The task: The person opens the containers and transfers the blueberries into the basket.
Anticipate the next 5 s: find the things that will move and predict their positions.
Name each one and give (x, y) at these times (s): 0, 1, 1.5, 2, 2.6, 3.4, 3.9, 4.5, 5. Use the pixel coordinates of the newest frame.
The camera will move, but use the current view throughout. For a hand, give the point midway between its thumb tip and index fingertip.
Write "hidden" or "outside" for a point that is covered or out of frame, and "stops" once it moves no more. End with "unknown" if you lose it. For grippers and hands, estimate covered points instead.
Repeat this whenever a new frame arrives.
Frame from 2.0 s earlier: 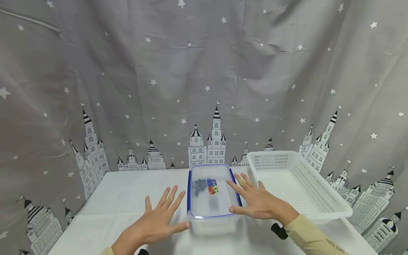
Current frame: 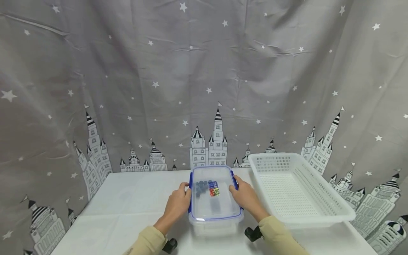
left hand: (182, 185) (176, 193) (183, 186) (185, 186) (185, 186) (185, 187) (185, 190) stops

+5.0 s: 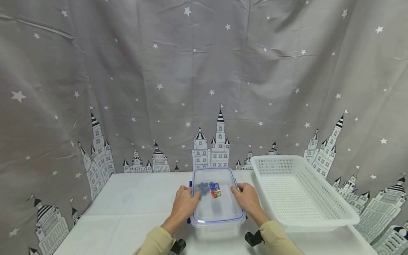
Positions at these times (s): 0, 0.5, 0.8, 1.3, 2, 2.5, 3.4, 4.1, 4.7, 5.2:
clear plastic lid with blue seal and fruit sticker: (216, 194) (216, 194) (216, 193) (216, 188) (215, 183) (200, 180) (176, 181) (163, 185) (153, 189) (148, 192)
left hand: (189, 191) (189, 190) (189, 188) (189, 183) (188, 177) (172, 178) (147, 178) (133, 184) (124, 189) (118, 192)
right hand: (226, 186) (226, 186) (226, 186) (228, 180) (228, 173) (214, 172) (189, 177) (176, 179) (168, 185) (162, 188)

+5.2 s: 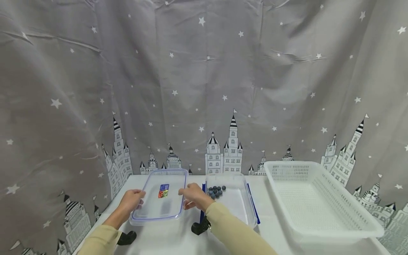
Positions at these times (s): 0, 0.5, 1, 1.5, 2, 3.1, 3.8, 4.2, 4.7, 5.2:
clear plastic lid with blue seal and fruit sticker: (163, 193) (162, 197) (160, 201) (160, 204) (159, 206) stops
left hand: (136, 192) (135, 193) (135, 198) (135, 201) (134, 204) (160, 190) (188, 189) (196, 189) (200, 191) (201, 194)
right hand: (176, 189) (171, 197) (170, 202) (169, 204) (169, 205) (177, 190) (197, 183) (209, 180) (221, 180) (228, 183)

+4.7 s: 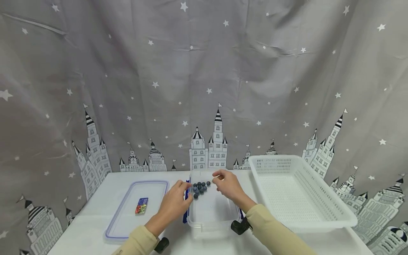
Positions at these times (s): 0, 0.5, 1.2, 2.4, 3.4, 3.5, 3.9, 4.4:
left hand: (184, 189) (185, 192) (186, 192) (185, 193) (185, 196) stops
right hand: (206, 177) (213, 180) (217, 179) (201, 172) (198, 179) (199, 181) (205, 183) (205, 187)

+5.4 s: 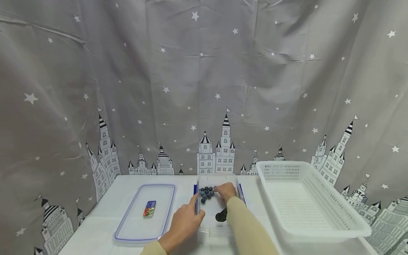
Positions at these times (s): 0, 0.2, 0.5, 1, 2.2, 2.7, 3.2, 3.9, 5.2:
blueberry: (215, 188) (215, 189) (215, 190) (215, 189) (215, 189) (215, 190) (215, 189) (214, 185) (225, 170)
right hand: (210, 191) (210, 191) (209, 191) (209, 191) (210, 190) (210, 190) (210, 190) (207, 186) (219, 170)

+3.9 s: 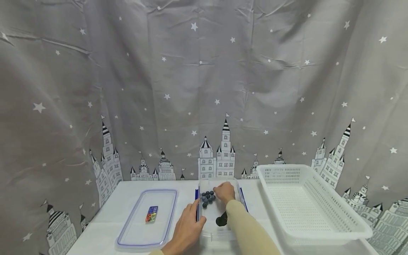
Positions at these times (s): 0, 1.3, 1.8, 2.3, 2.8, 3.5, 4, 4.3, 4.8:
blueberry: (215, 189) (226, 173) (243, 166) (258, 165) (269, 168) (277, 176) (281, 179) (281, 181) (280, 186)
right hand: (208, 190) (219, 174) (236, 167) (251, 166) (262, 168) (271, 176) (275, 180) (276, 182) (274, 189)

